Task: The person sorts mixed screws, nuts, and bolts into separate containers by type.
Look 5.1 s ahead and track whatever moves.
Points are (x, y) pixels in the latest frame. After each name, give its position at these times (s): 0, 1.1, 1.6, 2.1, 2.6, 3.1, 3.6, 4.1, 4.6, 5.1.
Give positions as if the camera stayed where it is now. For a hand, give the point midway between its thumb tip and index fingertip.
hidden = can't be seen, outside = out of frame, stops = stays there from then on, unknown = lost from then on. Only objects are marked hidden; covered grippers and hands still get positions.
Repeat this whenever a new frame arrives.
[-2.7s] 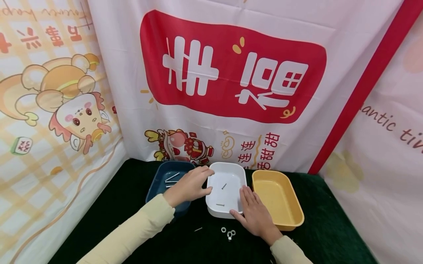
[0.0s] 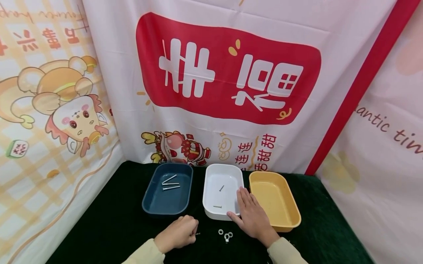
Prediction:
small silver screw: (197, 234) (207, 201) (213, 188) (216, 192) stops
left hand: (191, 236) (202, 204) (209, 191) (212, 185) (209, 185) (206, 192) (202, 209) (211, 231) (216, 235) (217, 234)

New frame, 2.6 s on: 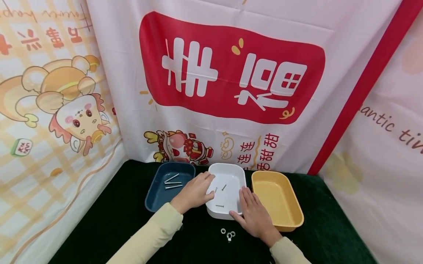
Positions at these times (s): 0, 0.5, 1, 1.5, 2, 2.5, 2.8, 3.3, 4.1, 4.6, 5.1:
silver hex nut: (223, 231) (223, 231) (223, 231) (223, 231) (223, 231) (223, 231) (223, 231) (224, 232) (223, 237) (234, 232) (248, 219)
left hand: (211, 184) (208, 191) (204, 208) (213, 231) (218, 234) (219, 233) (220, 233) (220, 234) (220, 240) (232, 235) (244, 221)

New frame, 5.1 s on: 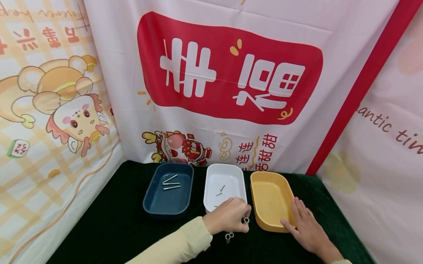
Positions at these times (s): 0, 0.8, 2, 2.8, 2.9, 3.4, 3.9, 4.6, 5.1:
silver hex nut: (246, 220) (265, 204) (259, 213) stops
left hand: (242, 222) (261, 204) (232, 218) (221, 238) (221, 240) (225, 244) (228, 247) (227, 250) (228, 246)

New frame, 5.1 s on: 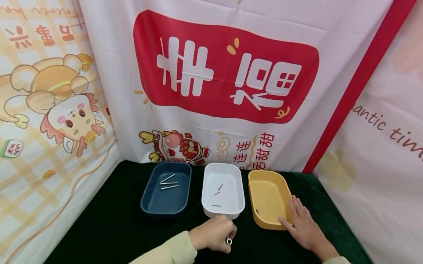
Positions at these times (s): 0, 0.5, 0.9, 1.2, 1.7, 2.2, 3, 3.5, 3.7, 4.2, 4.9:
silver hex nut: (229, 241) (238, 228) (249, 218) (257, 211) (263, 208) (260, 204) (254, 197) stops
left hand: (226, 244) (236, 231) (246, 219) (255, 213) (260, 210) (258, 200) (234, 211) (224, 228) (223, 230) (222, 236) (224, 237)

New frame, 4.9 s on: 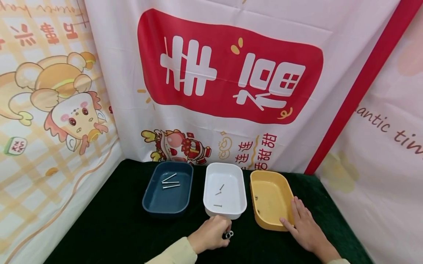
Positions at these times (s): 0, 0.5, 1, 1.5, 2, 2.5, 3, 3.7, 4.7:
silver hex nut: (227, 235) (228, 236) (229, 236) (235, 234) (243, 222) (253, 211) (263, 212) hidden hidden
left hand: (225, 238) (225, 239) (227, 239) (233, 237) (242, 225) (252, 213) (262, 214) (256, 203) (233, 228)

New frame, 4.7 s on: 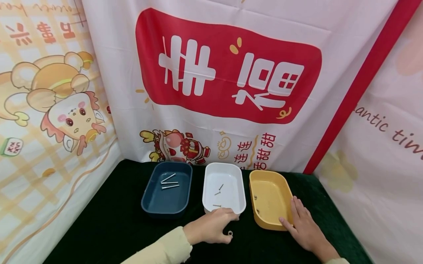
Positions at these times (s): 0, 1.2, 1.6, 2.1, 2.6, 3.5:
silver hex nut: (230, 233) (230, 240) (231, 247) (244, 230) (256, 213) hidden
left hand: (233, 228) (228, 242) (229, 249) (242, 234) (254, 215) unknown

